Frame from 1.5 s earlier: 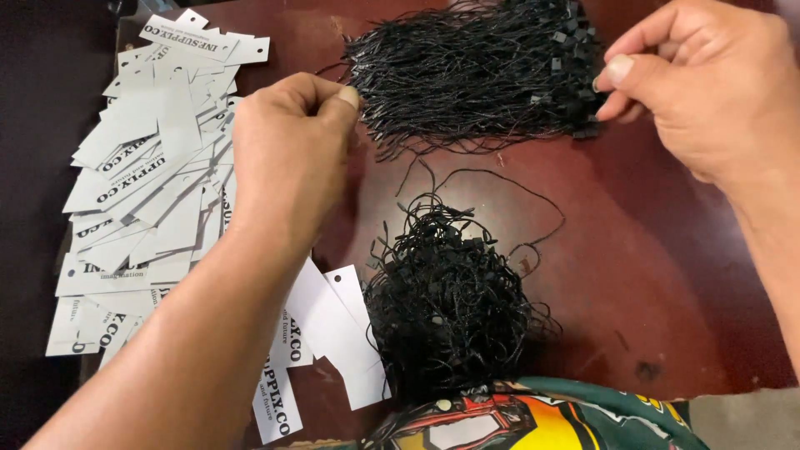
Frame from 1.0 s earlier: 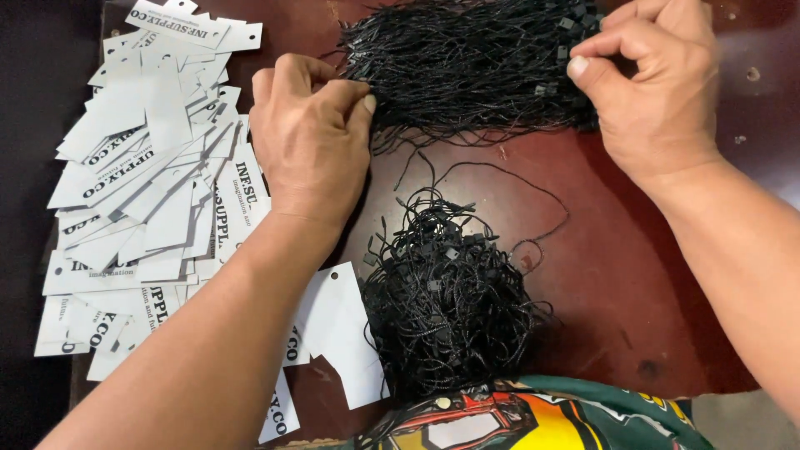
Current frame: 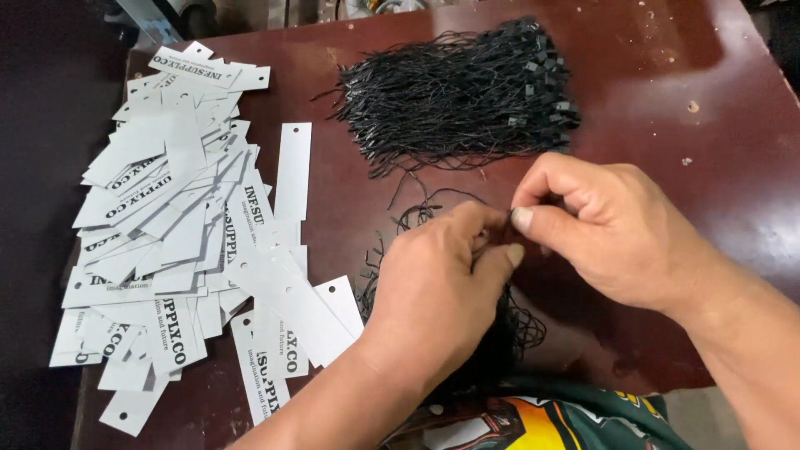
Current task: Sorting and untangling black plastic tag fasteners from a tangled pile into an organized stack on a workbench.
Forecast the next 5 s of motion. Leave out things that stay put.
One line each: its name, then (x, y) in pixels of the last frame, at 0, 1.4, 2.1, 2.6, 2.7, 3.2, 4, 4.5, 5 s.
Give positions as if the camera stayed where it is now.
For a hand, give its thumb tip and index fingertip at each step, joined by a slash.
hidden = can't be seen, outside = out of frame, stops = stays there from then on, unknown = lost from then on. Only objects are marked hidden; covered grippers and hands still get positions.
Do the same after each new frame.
black string tag fastener: (498, 234) (531, 232) (585, 256) (680, 137) (664, 187) (574, 246) (542, 260) (533, 264) (516, 205)
left hand: (512, 251)/(501, 217) (469, 221)/(468, 262) (579, 255)/(574, 241) (485, 284)/(485, 291) (512, 287)/(493, 259) (599, 266)/(578, 214) (505, 271)/(495, 284) (532, 255)/(510, 289) (430, 248)/(440, 269)
right hand: (527, 218)/(527, 222) (583, 223)/(579, 215) (570, 286)/(560, 267) (770, 153)/(724, 137) (711, 167)/(677, 164) (600, 236)/(584, 226) (585, 269)/(562, 272) (516, 295)/(524, 296) (602, 165)/(589, 143)

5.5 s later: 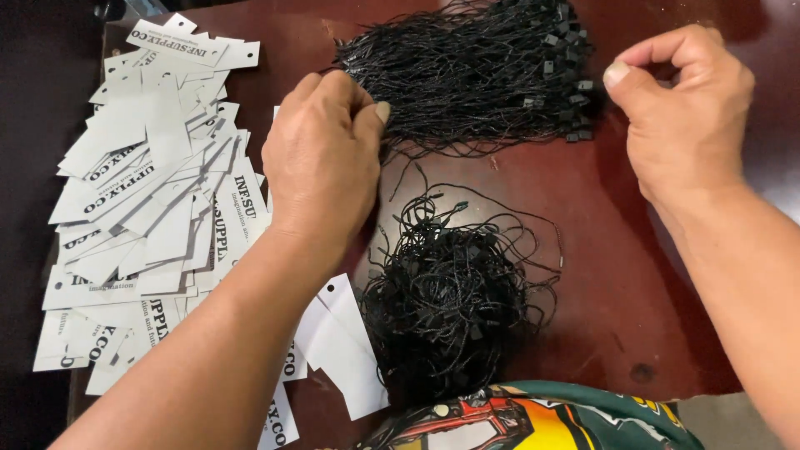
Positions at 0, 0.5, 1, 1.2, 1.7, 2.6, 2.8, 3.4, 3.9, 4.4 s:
black string tag fastener: (495, 95) (478, 94) hidden hidden hidden hidden hidden hidden hidden hidden
black string tag fastener: hidden hidden hidden hidden hidden hidden hidden (499, 238) (538, 230) (626, 205)
left hand: (378, 106)/(362, 123) (364, 114)/(356, 126) (358, 109)/(348, 99) (424, 182)/(426, 168) (455, 235)/(454, 223) (457, 236)/(453, 225) (455, 236)/(453, 227) (457, 238)/(451, 233) (461, 232)/(439, 182) (485, 254)/(490, 273)
right hand: (615, 70)/(624, 63) (590, 68)/(591, 60) (516, 212)/(506, 205) (507, 241)/(510, 246) (507, 235)/(508, 233) (520, 234)/(519, 232) (514, 242)/(511, 240) (529, 240)/(527, 241) (617, 191)/(602, 208) (766, 167)/(738, 174)

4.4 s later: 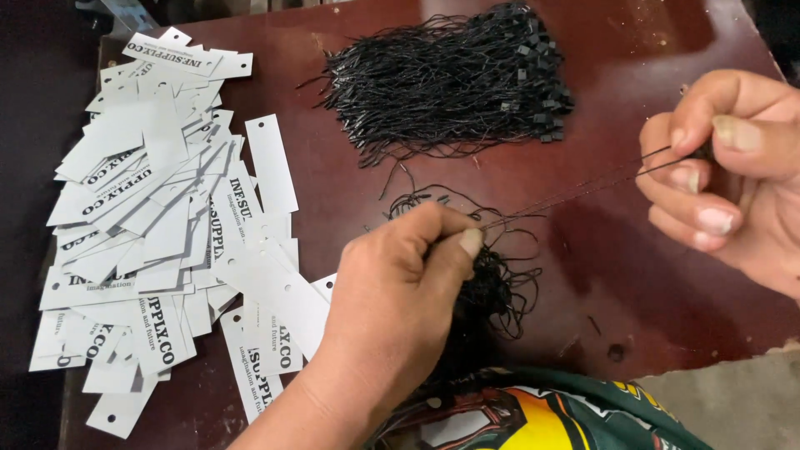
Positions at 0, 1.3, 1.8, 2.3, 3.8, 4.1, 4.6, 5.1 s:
black string tag fastener: (590, 188) (537, 210) (488, 115) (468, 95) hidden hidden hidden hidden
black string tag fastener: hidden hidden hidden hidden (546, 239) (540, 240) (582, 211) (574, 187)
left hand: (469, 238)/(474, 257) (540, 250)/(519, 162) (366, 135)/(379, 155) (365, 112)/(371, 119) (424, 267)/(410, 242) (535, 266)/(533, 234) (502, 275)/(507, 292) (513, 272)/(494, 186)
right hand: (701, 149)/(680, 157) (560, 200)/(566, 181) (608, 86)/(622, 80) (571, 80)/(570, 66) (588, 217)/(567, 214) (566, 214)/(555, 208) (665, 136)/(669, 125) unknown

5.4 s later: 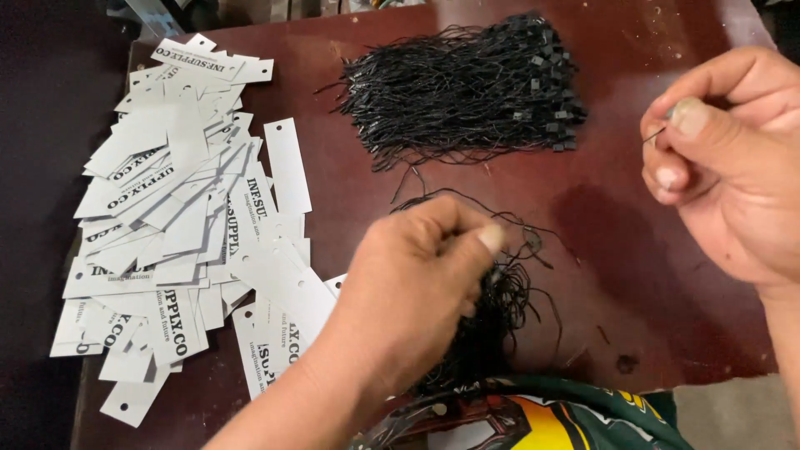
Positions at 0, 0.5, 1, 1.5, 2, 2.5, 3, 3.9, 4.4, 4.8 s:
black string tag fastener: (581, 181) (511, 133) (484, 116) (482, 114) (483, 136) (507, 42) (476, 104) hidden hidden hidden
black string tag fastener: hidden hidden hidden hidden hidden hidden hidden (506, 220) (527, 229) (617, 200)
left hand: (499, 228)/(498, 254) (395, 152)/(391, 168) (374, 131)/(370, 139) (373, 130)/(370, 142) (384, 130)/(378, 140) (408, 3)/(364, 66) (376, 111)/(365, 118) (353, 121)/(347, 89) (486, 201)/(498, 167) (542, 238)/(537, 244)
right hand: (668, 113)/(674, 108) (621, 102)/(628, 98) (587, 90)/(586, 83) (586, 92)/(583, 90) (578, 158)/(576, 128) (600, 86)/(589, 94) (574, 92)/(565, 78) (544, 236)/(524, 230) (582, 236)/(579, 234) (696, 152)/(682, 148)

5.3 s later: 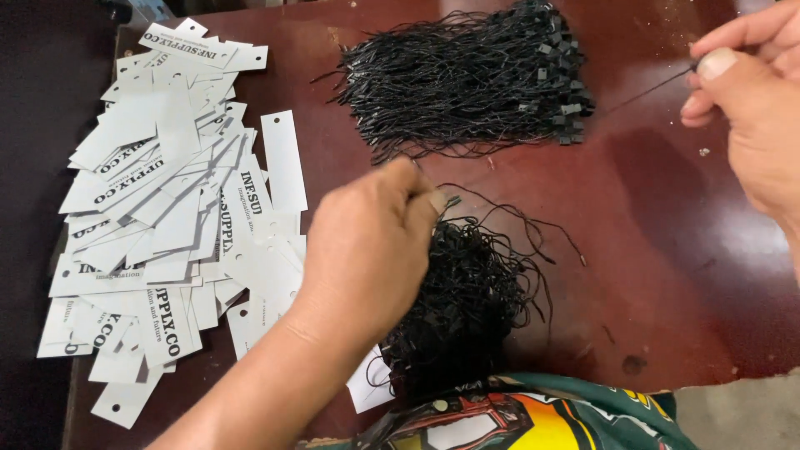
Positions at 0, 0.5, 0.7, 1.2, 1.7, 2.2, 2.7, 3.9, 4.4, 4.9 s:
black string tag fastener: (569, 131) (482, 98) (482, 100) hidden hidden hidden hidden hidden hidden hidden
black string tag fastener: hidden hidden hidden hidden (508, 262) (526, 248) (566, 249) (574, 237) (595, 253) (600, 133)
left hand: (440, 191)/(422, 216) (370, 118)/(361, 126) (373, 120)/(365, 129) (349, 100)/(350, 101) (452, 225)/(452, 227) (452, 225)/(451, 217) (552, 269)/(551, 257) (544, 239)/(539, 251) (629, 292)/(615, 199) (441, 180)/(445, 208)
right hand: (713, 57)/(707, 43) (598, 73)/(592, 66) (598, 75)/(591, 69) (628, 83)/(618, 72) (529, 273)/(538, 276) (567, 240)/(551, 237) (603, 255)/(586, 234) (603, 232)/(610, 224) (604, 246)/(608, 237) (754, 88)/(757, 66)

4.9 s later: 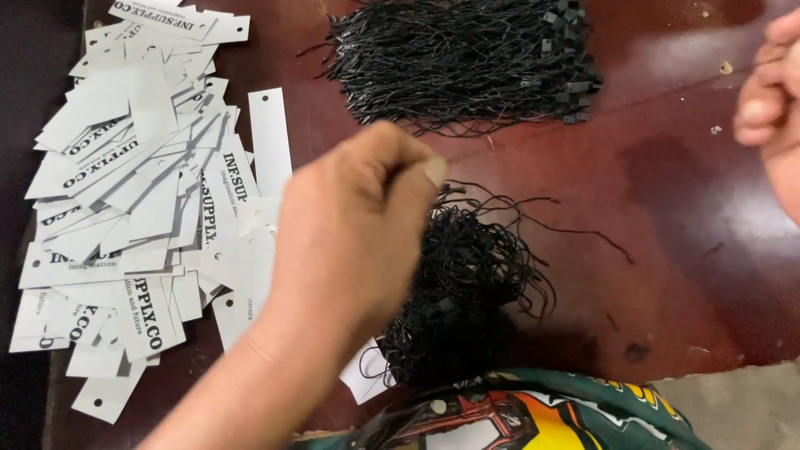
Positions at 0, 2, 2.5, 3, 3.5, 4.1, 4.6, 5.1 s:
black string tag fastener: hidden hidden hidden (531, 239) (648, 222) (664, 234) (488, 134) (483, 65)
left hand: (436, 164)/(440, 194) (329, 76)/(323, 69) (457, 218)/(452, 211) (488, 240)/(470, 192) (486, 262)/(508, 263) (587, 265)/(582, 285) (364, 145)/(367, 171) (360, 82)/(355, 103)

